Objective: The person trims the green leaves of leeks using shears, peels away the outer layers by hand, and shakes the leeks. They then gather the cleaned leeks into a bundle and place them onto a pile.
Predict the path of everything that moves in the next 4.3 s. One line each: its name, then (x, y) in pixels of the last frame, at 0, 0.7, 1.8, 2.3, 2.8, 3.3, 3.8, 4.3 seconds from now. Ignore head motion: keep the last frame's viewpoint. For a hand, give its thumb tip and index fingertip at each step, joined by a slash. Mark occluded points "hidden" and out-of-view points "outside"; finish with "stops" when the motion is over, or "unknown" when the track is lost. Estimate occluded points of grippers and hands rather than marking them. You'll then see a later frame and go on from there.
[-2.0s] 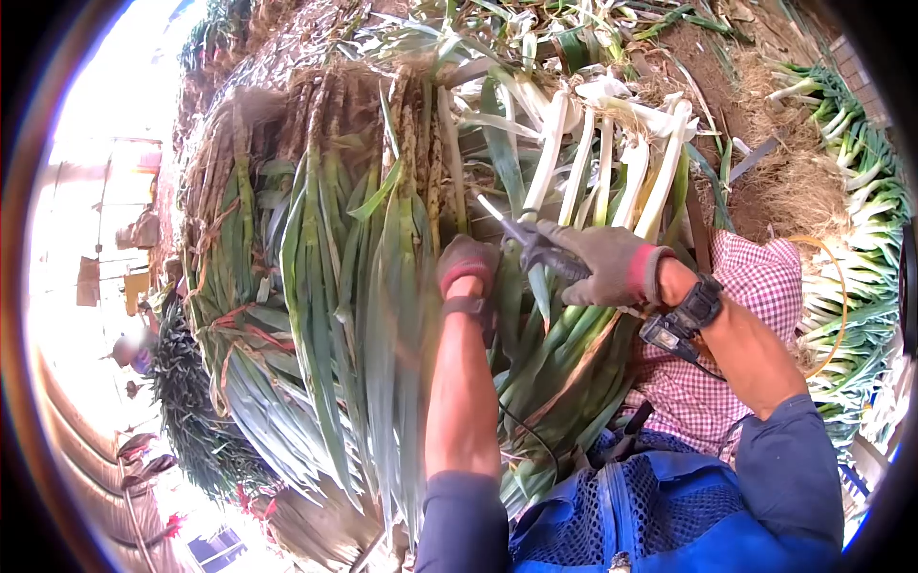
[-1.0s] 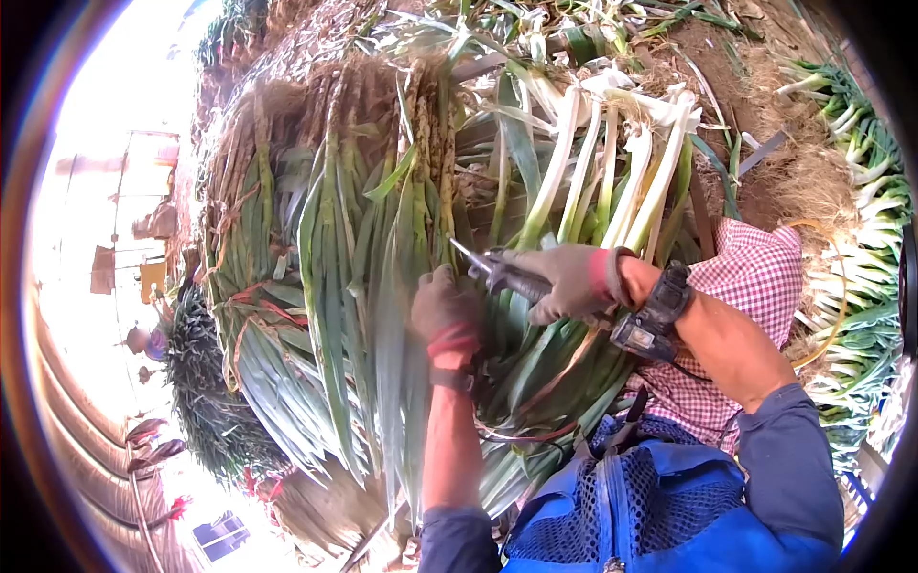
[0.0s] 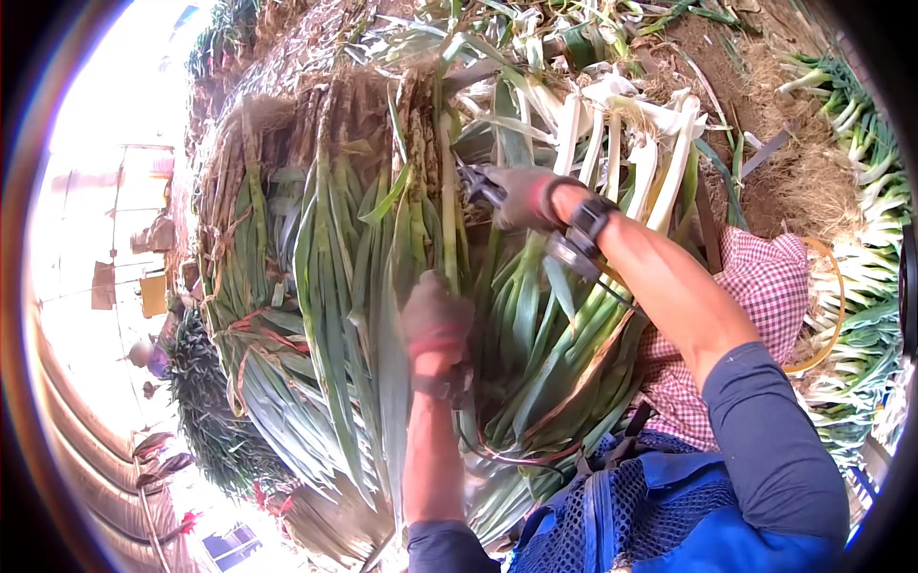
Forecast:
black air gun tool with metal nozzle: (482, 186) (582, 320) (547, 305) (583, 289) (623, 271) (553, 304) (472, 273) (443, 192)
long leek: (450, 265) (475, 288) (434, 279) (401, 325) (391, 288) (496, 315) stops
leek with loose outer leaves: hidden hidden hidden hidden hidden (419, 252) (412, 255) (415, 231)
left hand: (453, 293)/(439, 284) (492, 321)/(469, 285) (437, 266)/(436, 246) (418, 389)/(414, 335) (417, 346)/(398, 280) (477, 278)/(467, 264) (433, 274)/(431, 274) (426, 234)/(406, 225)
right hand: (504, 216)/(489, 168) (617, 384)/(593, 293) (574, 347)/(549, 273) (609, 352)/(596, 264) (634, 340)/(632, 240) (588, 359)/(559, 268) (505, 316)/(482, 247) (462, 230)/(459, 174)

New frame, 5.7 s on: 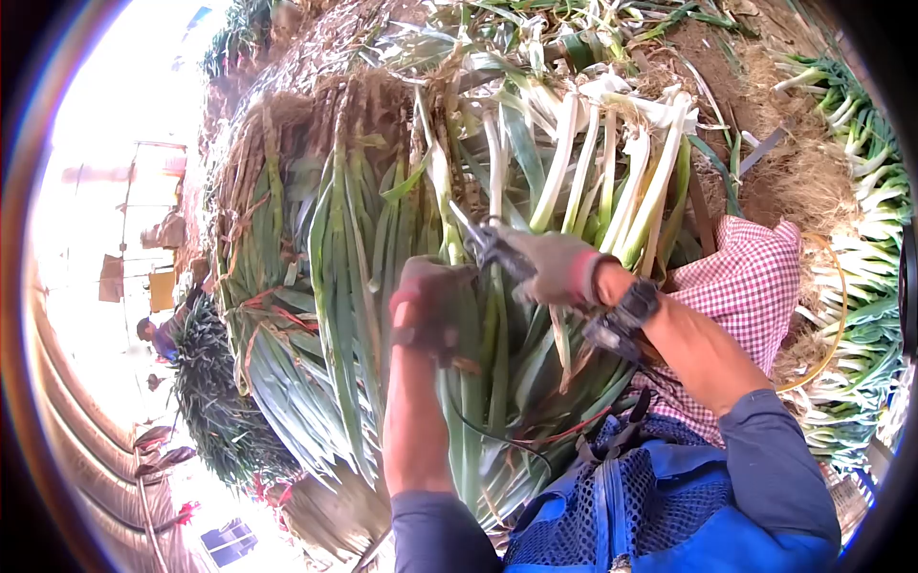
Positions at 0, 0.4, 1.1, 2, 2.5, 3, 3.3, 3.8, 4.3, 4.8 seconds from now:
black air gun tool with metal nozzle: (495, 249) (478, 195) (514, 277) (521, 247) (577, 247) (593, 277) (600, 263) (565, 261) (523, 249) (521, 253)
leek with loose outer leaves: (458, 272) (464, 272) (459, 285) (496, 317) (611, 337) (590, 325) stops
slender leek: hidden hidden hidden hidden hidden hidden hidden (442, 239) (459, 245) (457, 242)
left hand: (477, 270)/(458, 275) (482, 273)/(470, 281) (480, 282)/(474, 274) (515, 328)/(511, 318) (612, 368)/(594, 351) (501, 266)/(469, 227) (437, 175)/(436, 151) (416, 222)/(400, 219) (473, 289)/(454, 281) (449, 220)/(446, 222)
right hand: (523, 295)/(509, 229) (499, 231)/(487, 187) (540, 318)/(519, 249) (542, 288)/(525, 218) (611, 291)/(586, 212) (632, 318)/(599, 239) (634, 310)/(609, 233) (600, 322)/(574, 239) (564, 302)/(536, 224) (556, 300)/(529, 226)

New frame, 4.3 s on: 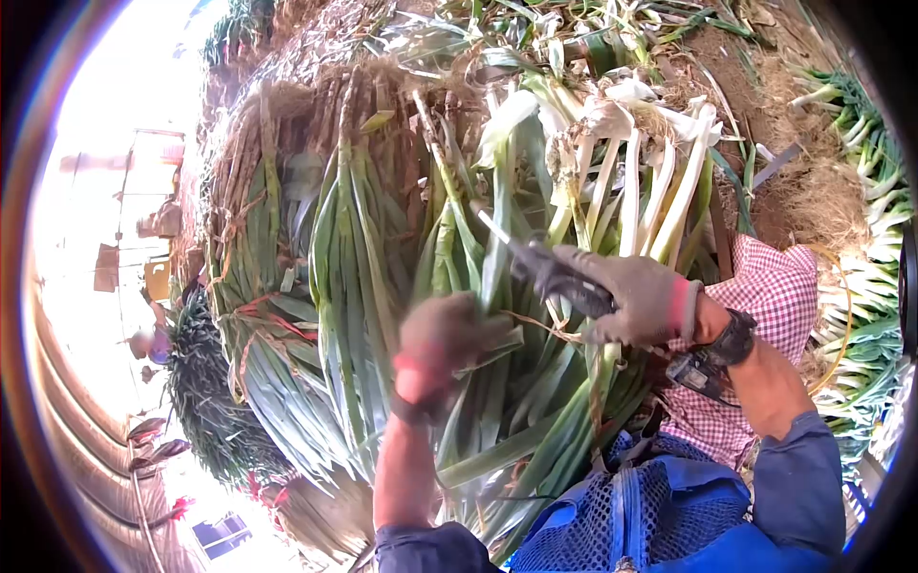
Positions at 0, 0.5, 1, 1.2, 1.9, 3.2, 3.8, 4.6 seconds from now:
black air gun tool with metal nozzle: (548, 272) (544, 275) (519, 250) (486, 189) (502, 198) (586, 270) (594, 267) (547, 289)
slender leek: (472, 258) (468, 252) (464, 257) (474, 245) (480, 249) (554, 290) stops
leek with white stalk: hidden hidden (438, 234) (438, 234) (438, 234) (438, 234) (438, 234) (445, 255)
left hand: (487, 308)/(467, 298) (461, 229)/(457, 231) (451, 226)/(456, 239) (476, 236)/(470, 246) (488, 270)/(477, 261) (505, 239)/(462, 234) (524, 240)/(496, 239) (445, 251)/(425, 244)
right hand: (590, 332)/(561, 244) (580, 328)/(552, 245) (550, 288)/(524, 222) (517, 223)/(499, 173) (523, 235)/(512, 172) (610, 324)/(597, 238) (623, 317)/(607, 238) (578, 340)/(556, 259)

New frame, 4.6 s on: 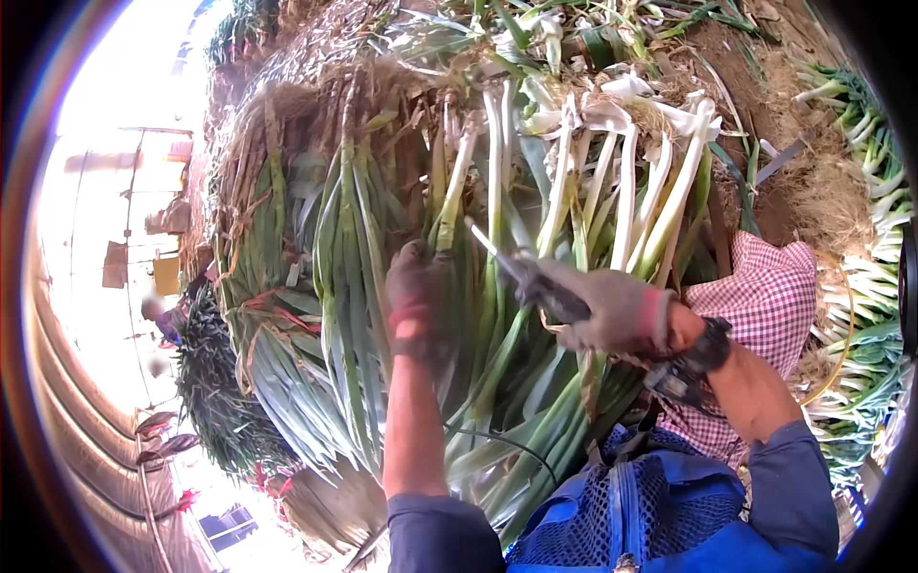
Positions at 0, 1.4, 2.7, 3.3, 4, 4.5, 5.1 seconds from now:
black air gun tool with metal nozzle: (536, 284) (478, 280) (493, 156) (544, 254) (637, 295) (502, 273) (454, 228)
leek with white stalk: (442, 251) (434, 255) (455, 255) (461, 271) (519, 270) (562, 282) (562, 282)
thick leek: hidden hidden (433, 233) (433, 233) (433, 233) (433, 253) (439, 243)
left hand: (443, 246)/(424, 240) (437, 252)/(424, 251) (466, 251)/(436, 247) (475, 265)/(463, 269) (541, 267)/(529, 258) (451, 266)/(449, 259) (436, 244)/(425, 236)
right hand: (566, 334)/(547, 254) (502, 329)/(483, 257) (500, 188)/(504, 150) (567, 297)/(549, 226) (662, 372)/(656, 255) (535, 314)/(511, 241) (479, 264)/(468, 214)

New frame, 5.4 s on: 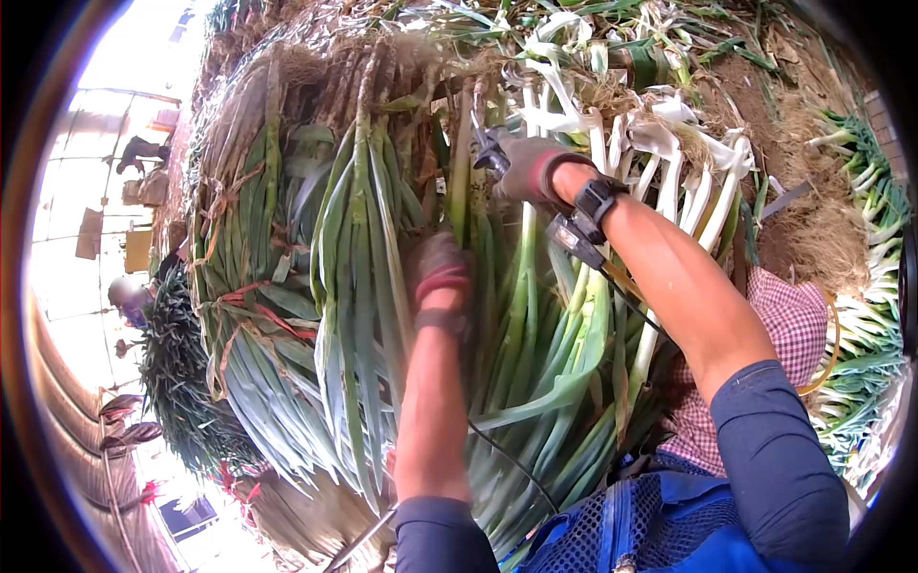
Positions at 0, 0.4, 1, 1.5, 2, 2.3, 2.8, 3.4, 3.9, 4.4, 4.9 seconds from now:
black air gun tool with metal nozzle: (488, 152) (507, 168) (591, 296) (647, 255) (556, 267) (541, 277) (508, 147) (507, 144) (544, 229) (540, 312) (534, 303)
thick leek: (456, 241) (457, 250) (481, 324) (620, 287) (592, 304) stops
medium leek: hidden hidden hidden (493, 258) (493, 258) (483, 262) (482, 226) (488, 227) (489, 233) stops
left hand: (466, 247)/(450, 234) (465, 253)/(455, 238) (502, 349)/(492, 336) (654, 310)/(624, 293) (510, 280)/(502, 267) (534, 294)/(533, 288) (481, 229)/(475, 223) (484, 237)/(471, 226) (490, 243)/(482, 243) (489, 262)/(475, 253) (493, 260)/(476, 256)
right hand: (517, 180)/(514, 154) (521, 206)/(520, 152) (617, 348)/(608, 250) (661, 310)/(659, 212) (590, 323)/(568, 247) (578, 309)/(551, 240) (535, 174)/(527, 140) (532, 176)/(523, 139) (565, 275)/(546, 210) (574, 352)/(546, 275) (568, 350)/(542, 279)

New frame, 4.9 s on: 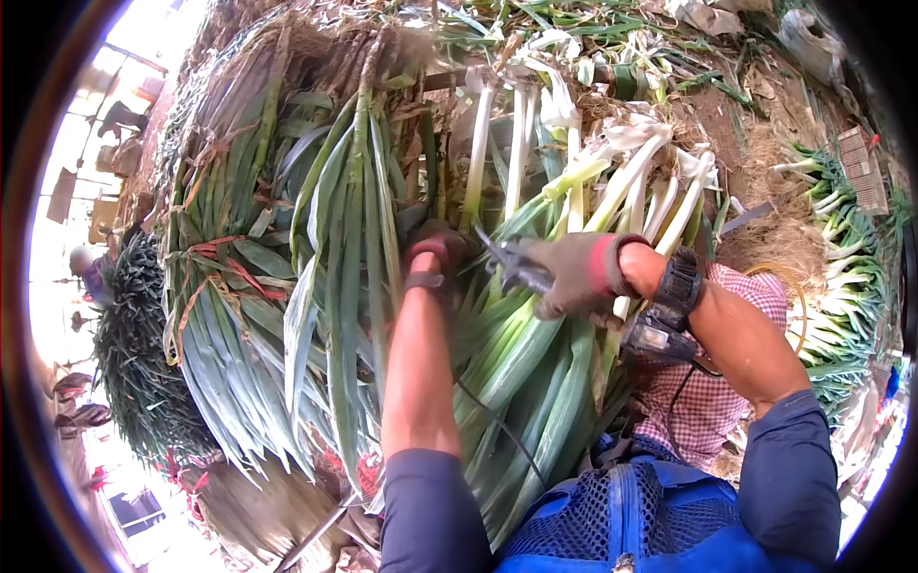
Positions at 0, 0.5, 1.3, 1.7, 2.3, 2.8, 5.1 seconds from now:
black air gun tool with metal nozzle: (516, 266) (517, 261) (582, 284) (595, 280) (608, 287) (602, 283) hidden
thin unpeeled leek: (442, 212) (440, 216) (442, 200) (393, 198) (214, 540) outside hidden
left hand: (469, 241)/(451, 238) (471, 244)/(451, 240) (437, 210)/(433, 216) (402, 195)/(395, 172) outside/(160, 560) outside (377, 385)/(393, 354)
right hand: (549, 309)/(523, 249) (543, 307)/(523, 245) (603, 336)/(598, 252) (615, 339)/(600, 255) (622, 341)/(607, 264) (612, 324)/(594, 267) (781, 312)/(787, 296)

